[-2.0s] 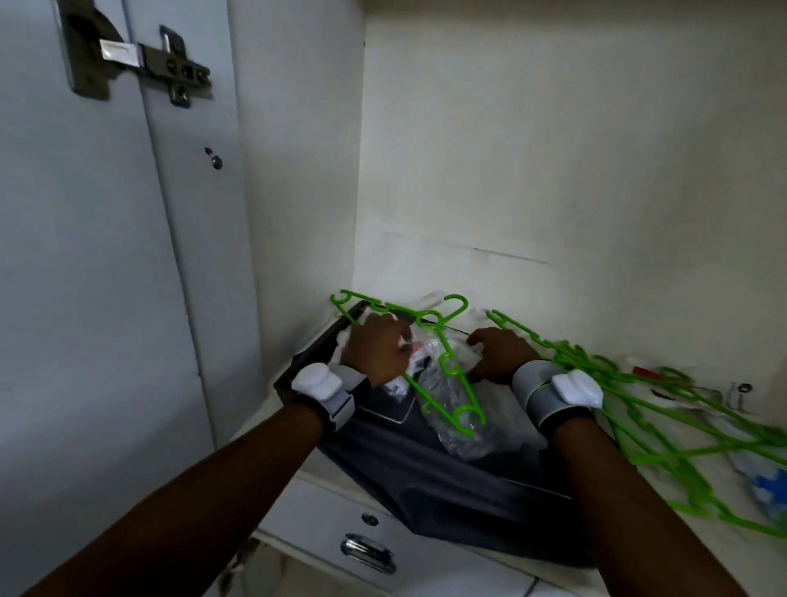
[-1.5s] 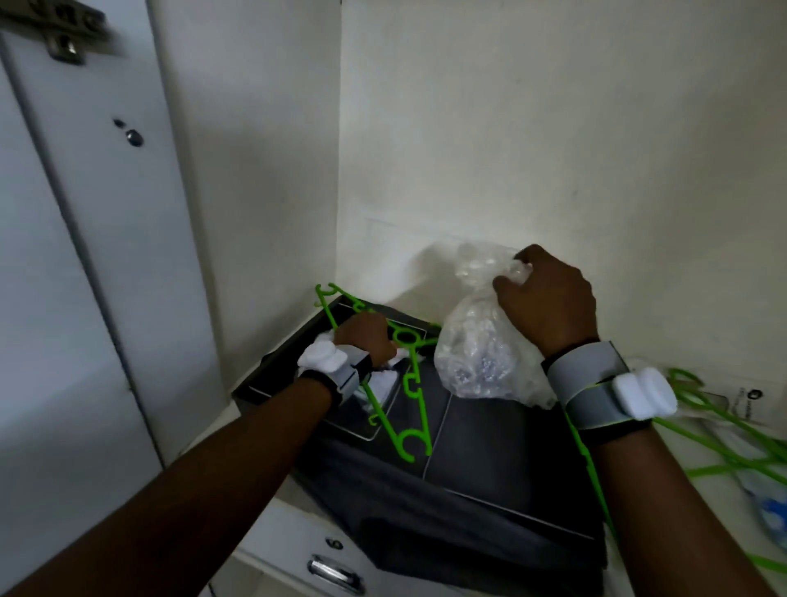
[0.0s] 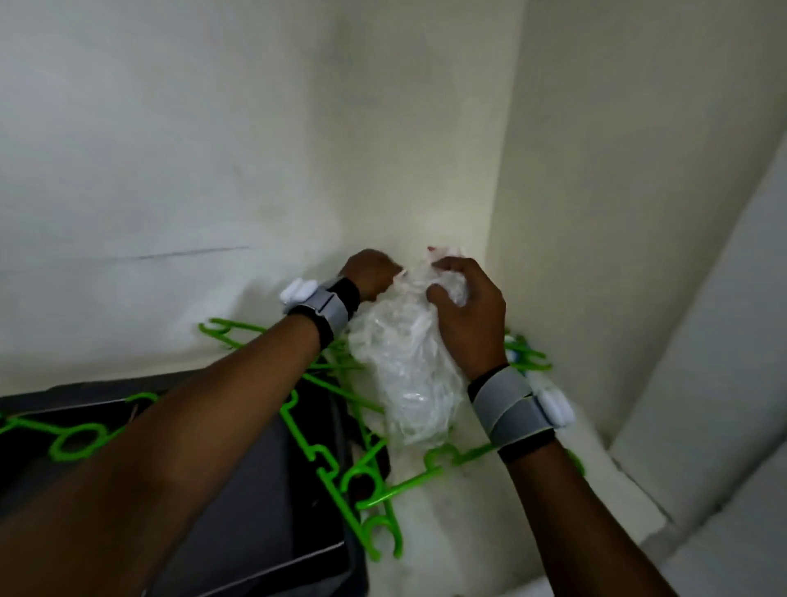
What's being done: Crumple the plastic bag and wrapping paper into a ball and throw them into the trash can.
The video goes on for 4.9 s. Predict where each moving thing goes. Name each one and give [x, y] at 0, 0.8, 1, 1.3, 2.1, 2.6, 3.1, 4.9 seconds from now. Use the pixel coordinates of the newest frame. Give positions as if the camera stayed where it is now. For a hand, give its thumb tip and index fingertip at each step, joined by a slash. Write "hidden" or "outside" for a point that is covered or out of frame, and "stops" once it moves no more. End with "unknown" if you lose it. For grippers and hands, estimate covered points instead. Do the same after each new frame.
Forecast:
clear plastic bag: [406, 357] [436, 396] [423, 378] [438, 363] [493, 271] [481, 240] [404, 241] [374, 223]
white and red wrapping paper: [424, 261] [418, 209] [472, 241] [512, 260] [601, 195] [574, 230] [480, 203] [475, 222]
blue and white wrapping paper: [495, 372] [495, 372] [501, 375] [510, 379] [536, 389] [474, 329] [437, 334] [381, 324]
left hand: [394, 270]/[390, 277] [376, 174]/[383, 169] [461, 225]/[466, 219] [498, 252]/[517, 248] [541, 384]/[524, 354] [435, 295]/[450, 283] [396, 263]/[415, 241] [339, 368]/[336, 360]
right hand: [432, 292]/[434, 269] [447, 337]/[446, 337] [430, 318]/[438, 282] [454, 294]/[487, 271] [567, 219]/[587, 218] [538, 246]/[555, 249] [412, 336]/[427, 239] [409, 290]/[424, 232]

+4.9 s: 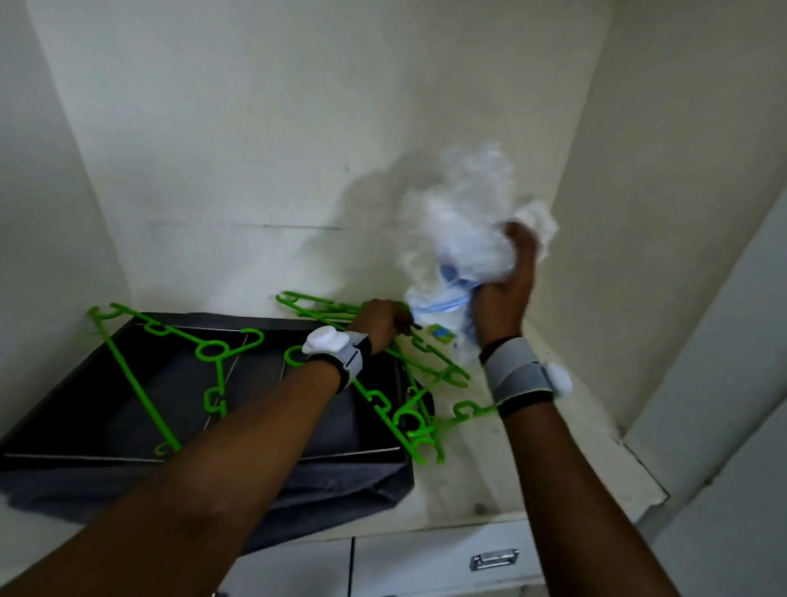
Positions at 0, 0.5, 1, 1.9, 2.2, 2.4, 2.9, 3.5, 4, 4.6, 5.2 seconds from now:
clear plastic bag: [461, 215] [597, 180] [447, 203] [294, 339] [153, 553] outside hidden hidden hidden hidden hidden
white and red wrapping paper: [536, 224] [652, 242] [560, 318] [256, 567] outside outside hidden hidden hidden hidden hidden
blue and white wrapping paper: [443, 302] [549, 274] [414, 256] [288, 439] outside outside hidden hidden hidden hidden hidden
left hand: [405, 330]/[402, 326] [409, 335]/[420, 324] [448, 259]/[432, 245] [322, 401]/[318, 390] outside outside unknown
right hand: [477, 269]/[497, 226] [577, 230]/[612, 225] [431, 267]/[430, 250] [244, 530]/[312, 315] outside outside unknown

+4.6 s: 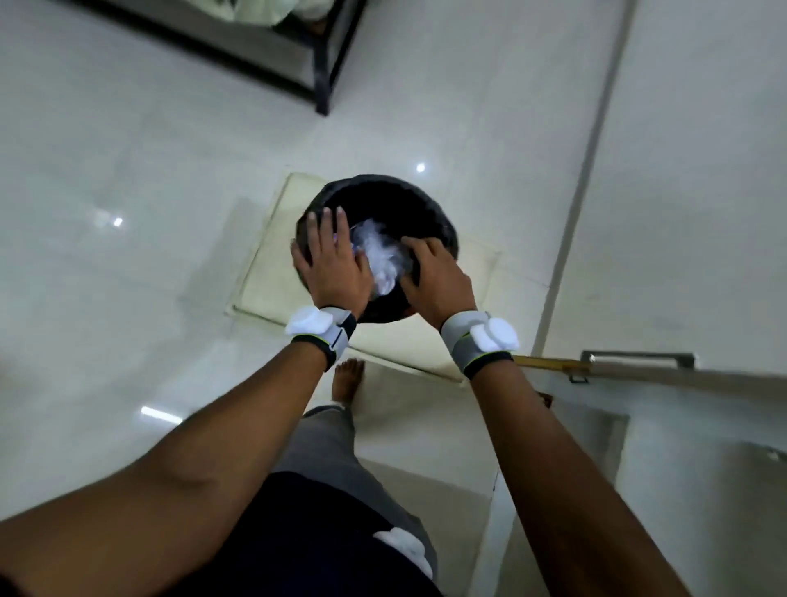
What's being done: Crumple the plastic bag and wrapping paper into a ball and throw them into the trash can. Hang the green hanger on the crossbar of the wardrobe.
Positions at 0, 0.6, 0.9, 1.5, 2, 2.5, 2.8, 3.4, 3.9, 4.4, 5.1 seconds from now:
left hand: [358, 251]/[336, 213] outside/[733, 576] outside outside outside outside outside unknown
right hand: [407, 273]/[409, 240] outside outside outside unknown

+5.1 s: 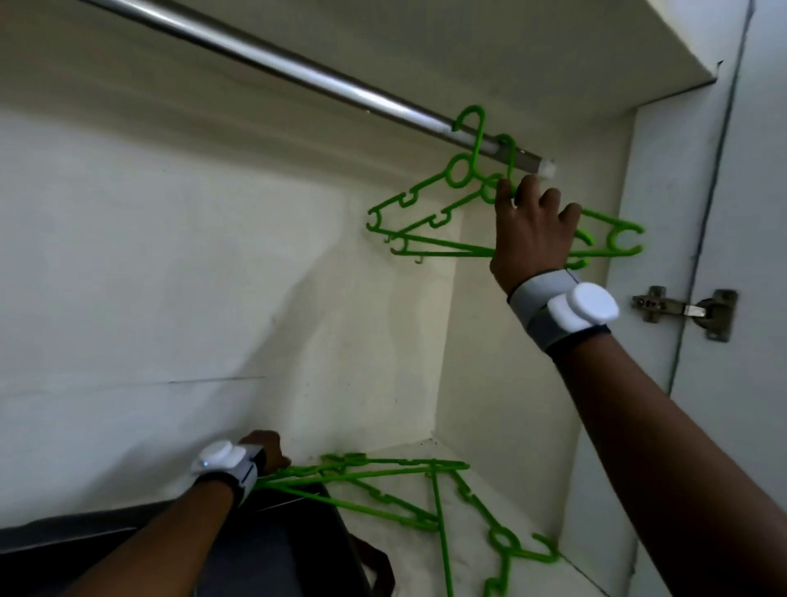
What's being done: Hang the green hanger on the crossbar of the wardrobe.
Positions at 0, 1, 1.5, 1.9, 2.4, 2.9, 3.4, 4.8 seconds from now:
green plastic hanger: [461, 209] [496, 225] stops
green plastic hanger: [350, 470] [315, 411] [272, 369] [305, 336] [454, 214] [471, 222] [488, 225] [488, 225]
green plastic hanger: [363, 496] [363, 496] [363, 496] [363, 496] [363, 496] [405, 518] [430, 495] [449, 205]
left hand: [292, 455]/[272, 445] [270, 372]/[264, 363] [217, 348]/[224, 345] [245, 311]/[243, 306] [397, 367]/[379, 353] [388, 525]/[395, 494] [383, 513]/[393, 501] [431, 249]/[435, 245]
right hand: [519, 244]/[515, 186] [387, 375]/[398, 334] [347, 434]/[371, 373] [370, 390]/[392, 327] [530, 263]/[534, 213] [512, 270]/[532, 207] [492, 487]/[499, 483] [495, 502]/[520, 492]

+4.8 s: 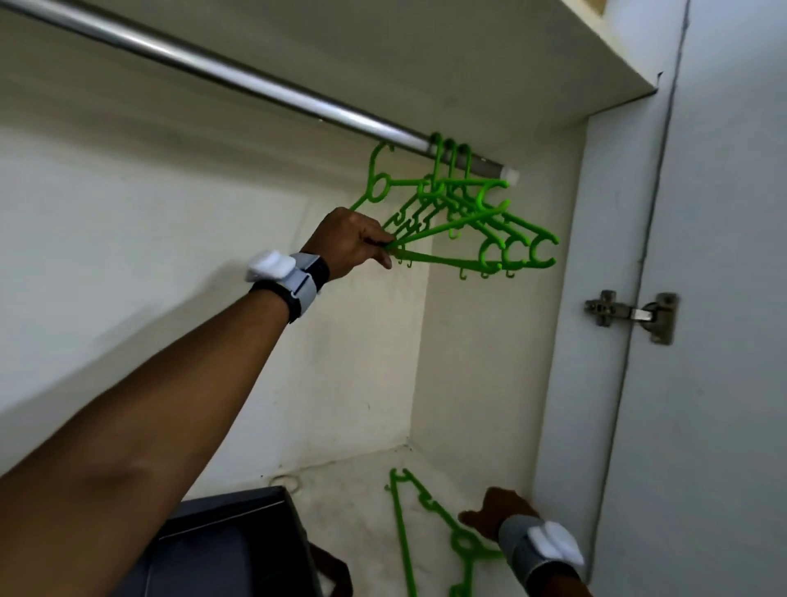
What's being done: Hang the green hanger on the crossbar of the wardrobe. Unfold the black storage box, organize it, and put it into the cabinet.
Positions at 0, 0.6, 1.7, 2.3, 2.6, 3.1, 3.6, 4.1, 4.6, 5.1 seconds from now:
green plastic hanger: [400, 212] [412, 213] [505, 240] [505, 240] [505, 240] [505, 240] hidden hidden hidden hidden
green plastic hanger: [437, 535] [415, 530] [375, 194] [436, 231] [498, 240] [506, 236] hidden hidden hidden hidden
black fabric storage box: [221, 554] [221, 554] [221, 554] [221, 554] [221, 554] outside outside outside [113, 405] [113, 450]
left hand: [387, 255]/[391, 252] [405, 259]/[407, 252] [217, 451]/[216, 441] [201, 546]/[185, 526] [182, 545]/[167, 527] [197, 549]/[179, 536] outside outside outside [15, 511]/[14, 456]
right hand: [458, 508]/[486, 498] [437, 511]/[449, 487] [394, 163]/[387, 160] [438, 187]/[431, 188] [487, 208]/[475, 224] [433, 255]/[436, 245] [238, 523]/[266, 512] [263, 493]/[308, 462] [283, 332]/[314, 318] [249, 437]/[292, 392]

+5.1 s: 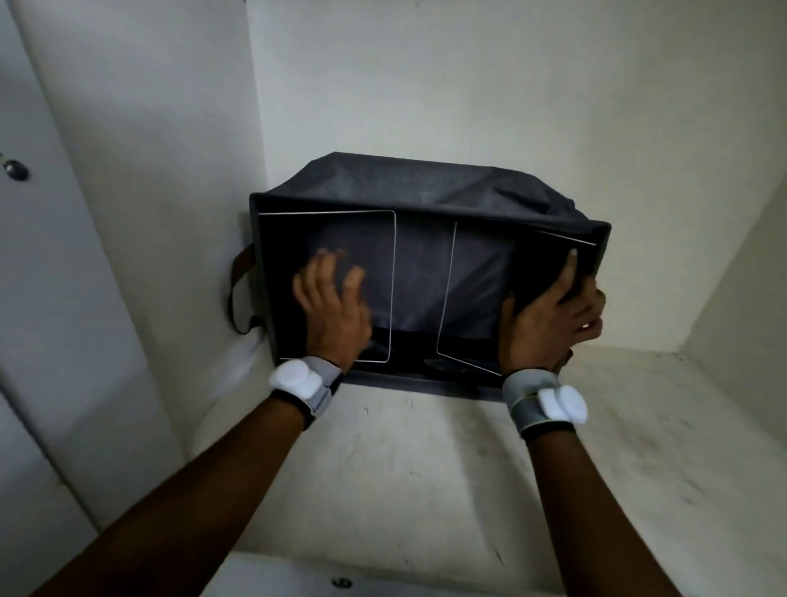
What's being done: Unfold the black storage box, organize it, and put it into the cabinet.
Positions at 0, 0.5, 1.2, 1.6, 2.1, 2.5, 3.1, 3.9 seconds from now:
black fabric storage box: [424, 277] [418, 279] [420, 288] [432, 293] [443, 290] [414, 288] [395, 289] [428, 285]
left hand: [361, 306]/[360, 268] [422, 281]/[448, 236] [425, 276]/[462, 236] [390, 272]/[396, 262] [264, 249]/[260, 227] [238, 248]/[223, 219] [237, 248]/[216, 215] [349, 227]/[334, 233]
right hand: [517, 296]/[573, 259] [399, 402]/[393, 378] [412, 419]/[397, 402] [408, 348]/[408, 318] [364, 268]/[374, 227] [300, 234]/[304, 229] [294, 264]/[287, 238] [331, 298]/[321, 285]

